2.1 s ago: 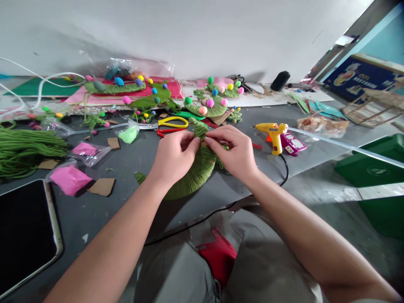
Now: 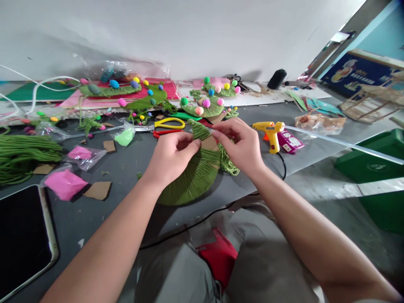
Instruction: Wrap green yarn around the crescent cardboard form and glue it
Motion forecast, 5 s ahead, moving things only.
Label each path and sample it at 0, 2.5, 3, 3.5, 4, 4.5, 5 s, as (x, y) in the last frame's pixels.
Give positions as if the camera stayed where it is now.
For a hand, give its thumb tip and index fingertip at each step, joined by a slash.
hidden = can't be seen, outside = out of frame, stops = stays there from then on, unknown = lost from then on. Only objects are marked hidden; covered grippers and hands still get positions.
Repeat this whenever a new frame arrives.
yarn-wrapped cardboard crescent: (196, 174) (256, 135) (258, 131) (216, 113) (181, 72) (140, 29) (217, 90)
green yarn strand: (210, 131) hidden (210, 139) (198, 139) (231, 142) (260, 135) (217, 150)
small tangle of green yarn: (229, 162) (229, 162) (229, 162) (229, 162) (214, 140) (193, 129) (199, 128)
left hand: (202, 142)/(201, 148) (175, 115)/(186, 124) (205, 138)/(207, 145) (192, 128)/(193, 136) (152, 104)/(160, 112) (115, 88)/(124, 95) (183, 118)/(187, 126)
right hand: (215, 133)/(212, 130) (212, 128)/(200, 147) (219, 132)/(217, 153) (203, 147)/(201, 150) (236, 151)/(256, 160) (309, 108)/(291, 140) (225, 153)/(220, 155)

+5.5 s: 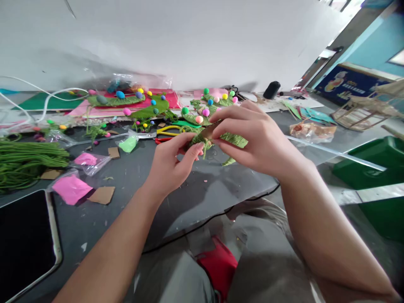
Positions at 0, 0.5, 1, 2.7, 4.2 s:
yarn-wrapped cardboard crescent: (229, 141) (230, 135) (223, 136) hidden (245, 213)
green yarn strand: (207, 143) (211, 137) (206, 136) (228, 117) (210, 163)
right hand: (221, 139)/(213, 144) (220, 134)/(215, 138) (212, 132)/(210, 134) (236, 117)/(233, 126) (218, 166)/(210, 163)

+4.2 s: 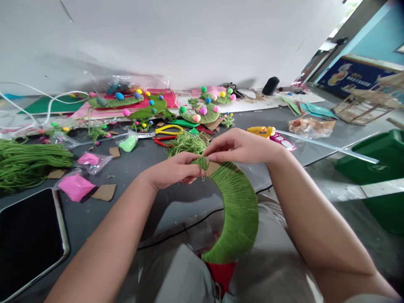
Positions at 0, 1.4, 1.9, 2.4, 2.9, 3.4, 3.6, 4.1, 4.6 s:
yarn-wrapped cardboard crescent: (239, 206) (236, 159) (229, 143) (195, 120) (187, 94) (203, 109) (231, 154) (251, 230) (233, 131)
green yarn strand: (205, 160) hidden (193, 155) (191, 164) (223, 139) (246, 120) (250, 118) (226, 138) (203, 150)
left hand: (206, 173)/(200, 175) (194, 150)/(186, 154) (194, 142)/(188, 144) (178, 134)/(173, 137) (171, 129)/(165, 125) (173, 129)/(170, 138) (191, 148)/(185, 153) (217, 191)/(217, 189) (190, 137)/(183, 146)

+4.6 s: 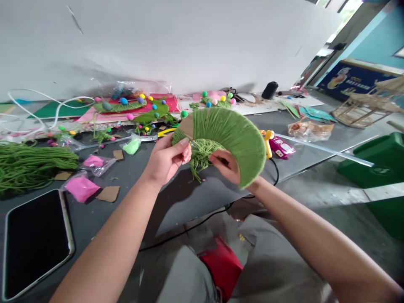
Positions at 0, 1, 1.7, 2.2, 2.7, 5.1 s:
yarn-wrapped cardboard crescent: (232, 135) (194, 117) (230, 193) (233, 238) (211, 119) outside
green yarn strand: (203, 152) (228, 157) (233, 127) (219, 143) (211, 147) outside
left hand: (192, 141)/(185, 149) (173, 130)/(170, 133) (198, 164)/(193, 166) (205, 194)/(206, 197) (180, 132)/(175, 137) unknown
right hand: (208, 162)/(207, 157) (235, 164)/(233, 169) (255, 109)/(245, 118) (226, 126)/(226, 134) (214, 152)/(214, 153) (214, 117)/(208, 122)

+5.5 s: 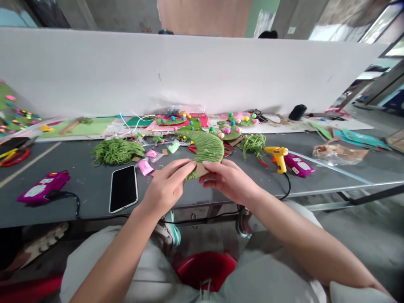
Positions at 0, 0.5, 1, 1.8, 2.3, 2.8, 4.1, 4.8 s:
yarn-wrapped cardboard crescent: (207, 147) (220, 124) (204, 115) (204, 136) (242, 211) (212, 110) (199, 133) (218, 178)
green yarn strand: (151, 192) (187, 190) (191, 179) (202, 170) (222, 151) hidden (184, 187) (229, 150)
left hand: (176, 179)/(196, 168) (201, 162)/(195, 150) (195, 151)/(190, 146) (180, 156)/(178, 149) (185, 174)/(191, 173) (176, 154)/(170, 148) (183, 153)/(177, 153) (189, 167)/(195, 165)
right hand: (204, 163)/(200, 170) (209, 157)/(205, 157) (198, 167)/(195, 162) (210, 177)/(209, 179) (238, 130)/(240, 130) (222, 153)/(229, 159) (190, 207)/(197, 211) (240, 143)/(242, 144)

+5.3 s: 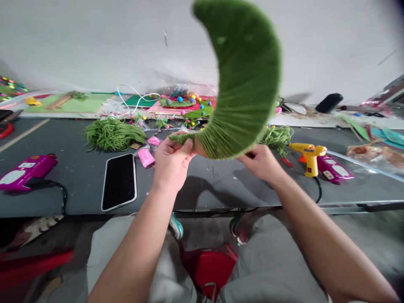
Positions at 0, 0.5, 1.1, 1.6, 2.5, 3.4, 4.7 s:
yarn-wrapped cardboard crescent: (246, 84) (208, 100) (222, 116) (242, 183) (249, 88) (225, 123) (238, 106)
green yarn strand: (229, 157) (198, 172) (194, 179) (246, 146) hidden (193, 187) (216, 162)
left hand: (194, 141)/(186, 137) (185, 138)/(178, 142) (195, 143)/(189, 147) (207, 164)/(211, 159) (196, 144)/(189, 139) (197, 146)/(192, 150) (192, 145)/(187, 145)

